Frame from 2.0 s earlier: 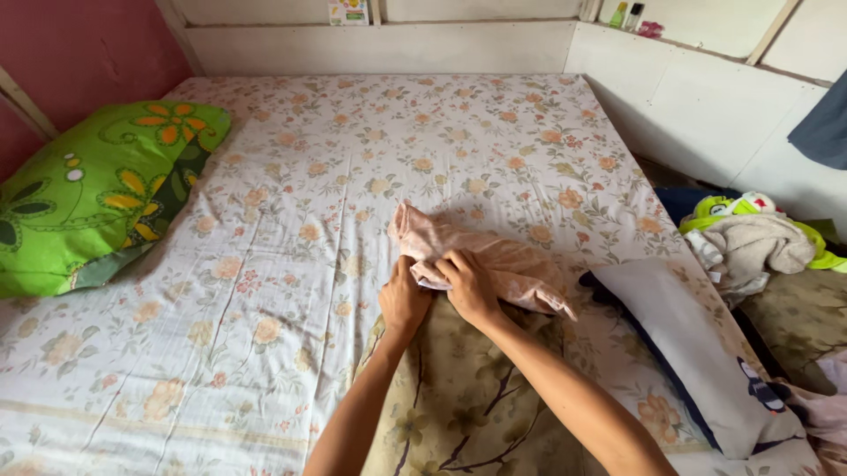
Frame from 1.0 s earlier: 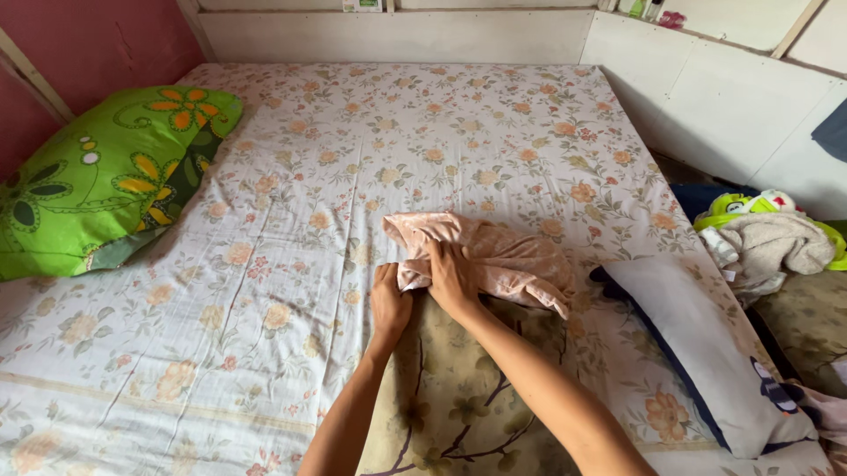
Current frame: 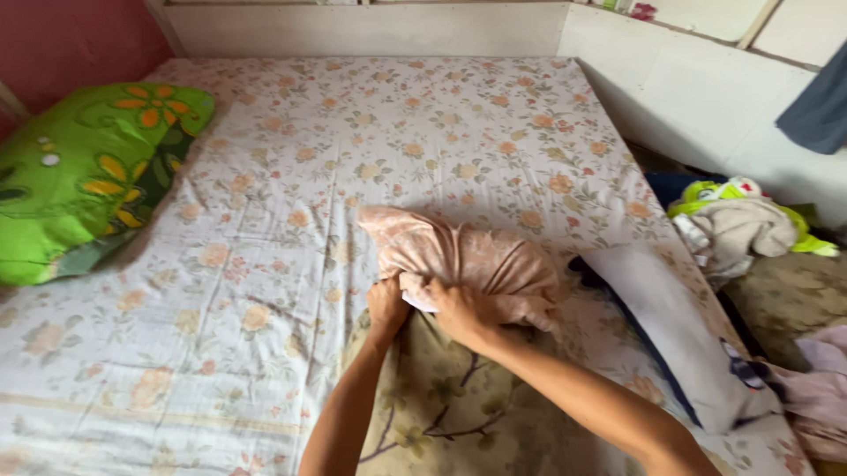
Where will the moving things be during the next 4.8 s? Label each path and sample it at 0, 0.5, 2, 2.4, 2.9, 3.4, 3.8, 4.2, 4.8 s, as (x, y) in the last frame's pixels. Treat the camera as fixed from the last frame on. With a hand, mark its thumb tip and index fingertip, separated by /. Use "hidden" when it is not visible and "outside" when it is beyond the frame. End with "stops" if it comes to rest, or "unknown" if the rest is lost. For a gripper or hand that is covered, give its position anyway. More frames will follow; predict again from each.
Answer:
peach patterned pillowcase: (466, 266) (474, 250) (470, 250) (464, 227) (461, 209) (469, 219) (447, 235) (437, 236) (448, 224)
olive floral pillow: (461, 403) (470, 398) (453, 390) (466, 376) (484, 369) (498, 375) (492, 380) (484, 388) (480, 389)
left hand: (403, 288)/(399, 269) (437, 303)/(445, 276) (489, 294)/(497, 267) (491, 252)/(497, 227) (425, 226)/(429, 199) (470, 236)/(481, 223) (489, 254)/(488, 222) (520, 284)/(507, 263) (459, 218)/(451, 206)
right hand: (446, 298)/(445, 289) (493, 286)/(485, 263) (547, 287)/(552, 281) (537, 226)/(535, 212) (468, 230)/(476, 214) (511, 246)/(555, 207) (520, 232)/(532, 218) (523, 232)/(533, 228) (481, 268)/(480, 254)

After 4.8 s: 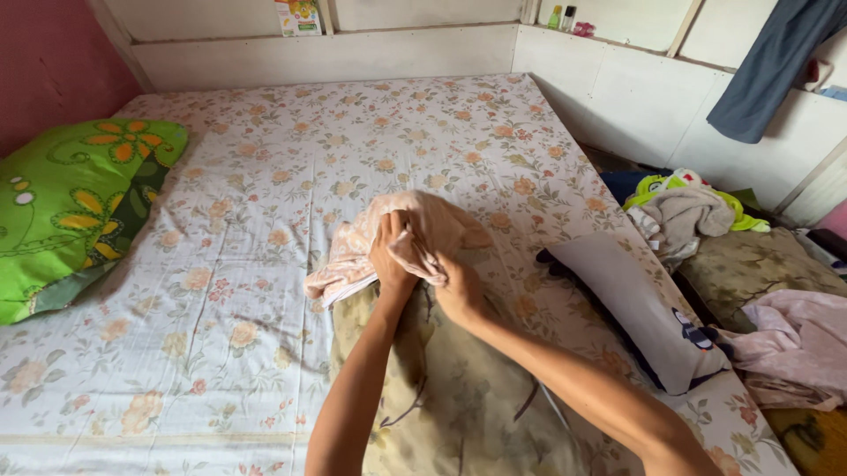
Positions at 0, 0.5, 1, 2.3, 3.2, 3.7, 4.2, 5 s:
peach patterned pillowcase: (404, 231) (407, 246) (413, 263) (439, 266) (461, 264) (458, 258) (451, 250) (411, 178)
olive floral pillow: (443, 383) (442, 387) (440, 400) (436, 403) (456, 404) (459, 395) (454, 384) (441, 332)
left hand: (413, 225)/(405, 214) (420, 252)/(429, 236) (464, 300)/(462, 285) (374, 296)/(382, 284) (391, 281)/(393, 268) (381, 304)/(382, 286) (376, 293)/(363, 287) (437, 191)/(430, 174)
right hand: (437, 270)/(435, 257) (447, 264)/(464, 233) (472, 263)/(479, 255) (445, 313)/(451, 278) (447, 297)/(441, 291) (447, 300)/(433, 278) (402, 300)/(400, 276) (470, 209)/(470, 198)

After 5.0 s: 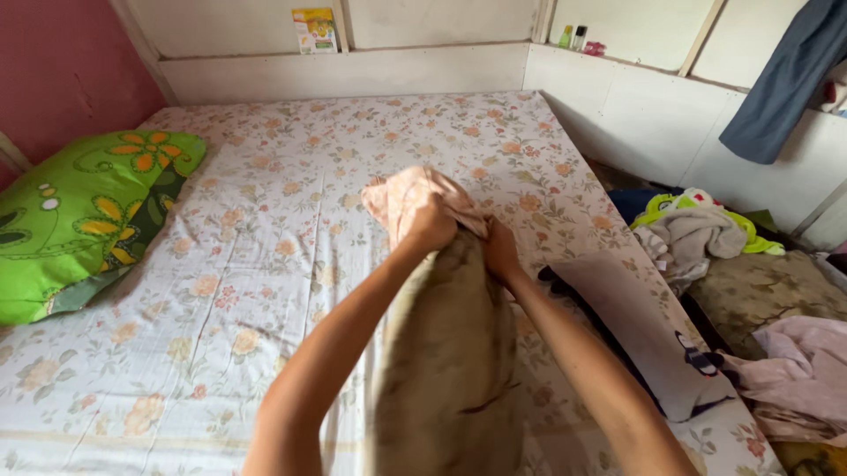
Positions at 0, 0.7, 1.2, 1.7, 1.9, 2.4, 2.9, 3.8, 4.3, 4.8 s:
peach patterned pillowcase: (421, 198) (423, 208) (415, 211) (417, 223) (419, 218) (423, 208) (437, 209) (437, 214) (450, 222) (458, 213)
olive floral pillow: (447, 350) (474, 364) (471, 365) (474, 370) (477, 361) (467, 363) (475, 362) (478, 371) (470, 373) (466, 368)
left hand: (446, 212)/(440, 195) (433, 241)/(432, 223) (426, 235)/(417, 220) (456, 257)/(449, 252) (446, 243)/(438, 234) (442, 233)/(431, 232) (434, 248)/(436, 237) (455, 245)/(447, 234) (428, 246)/(425, 239) (433, 261)/(434, 239)
right hand: (478, 229)/(479, 218) (473, 245)/(473, 221) (460, 233)/(455, 209) (468, 223)/(468, 215) (470, 232)/(464, 213) (459, 252)/(461, 236) (468, 243)/(465, 223) (475, 257)/(474, 240) (457, 268)/(465, 243) (464, 253)/(457, 209)

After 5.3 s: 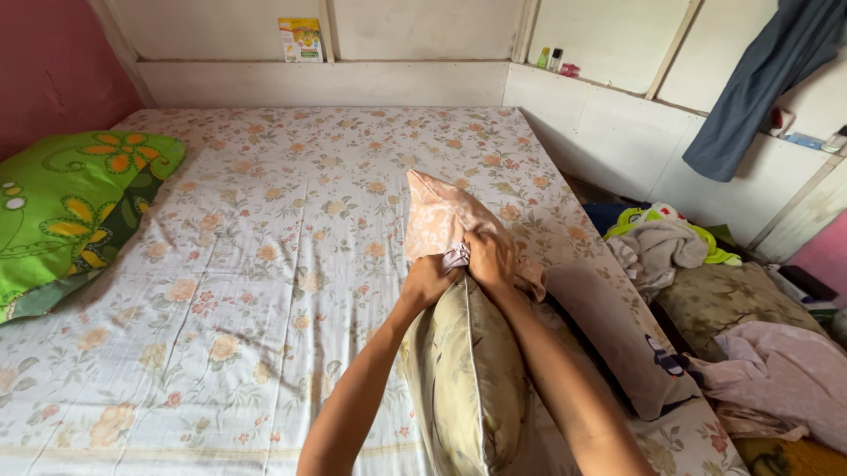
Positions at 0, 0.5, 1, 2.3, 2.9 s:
peach patterned pillowcase: (453, 222) (449, 211) (463, 218) (453, 201) (439, 240)
left hand: (457, 271)/(447, 266) (455, 244)/(454, 232) (454, 245)/(448, 237) (433, 252)/(428, 238) (451, 277)/(456, 260)
right hand: (477, 245)/(467, 239) (474, 254)/(469, 236) (463, 264)/(472, 242) (480, 230)/(484, 219) (482, 286)/(472, 260)

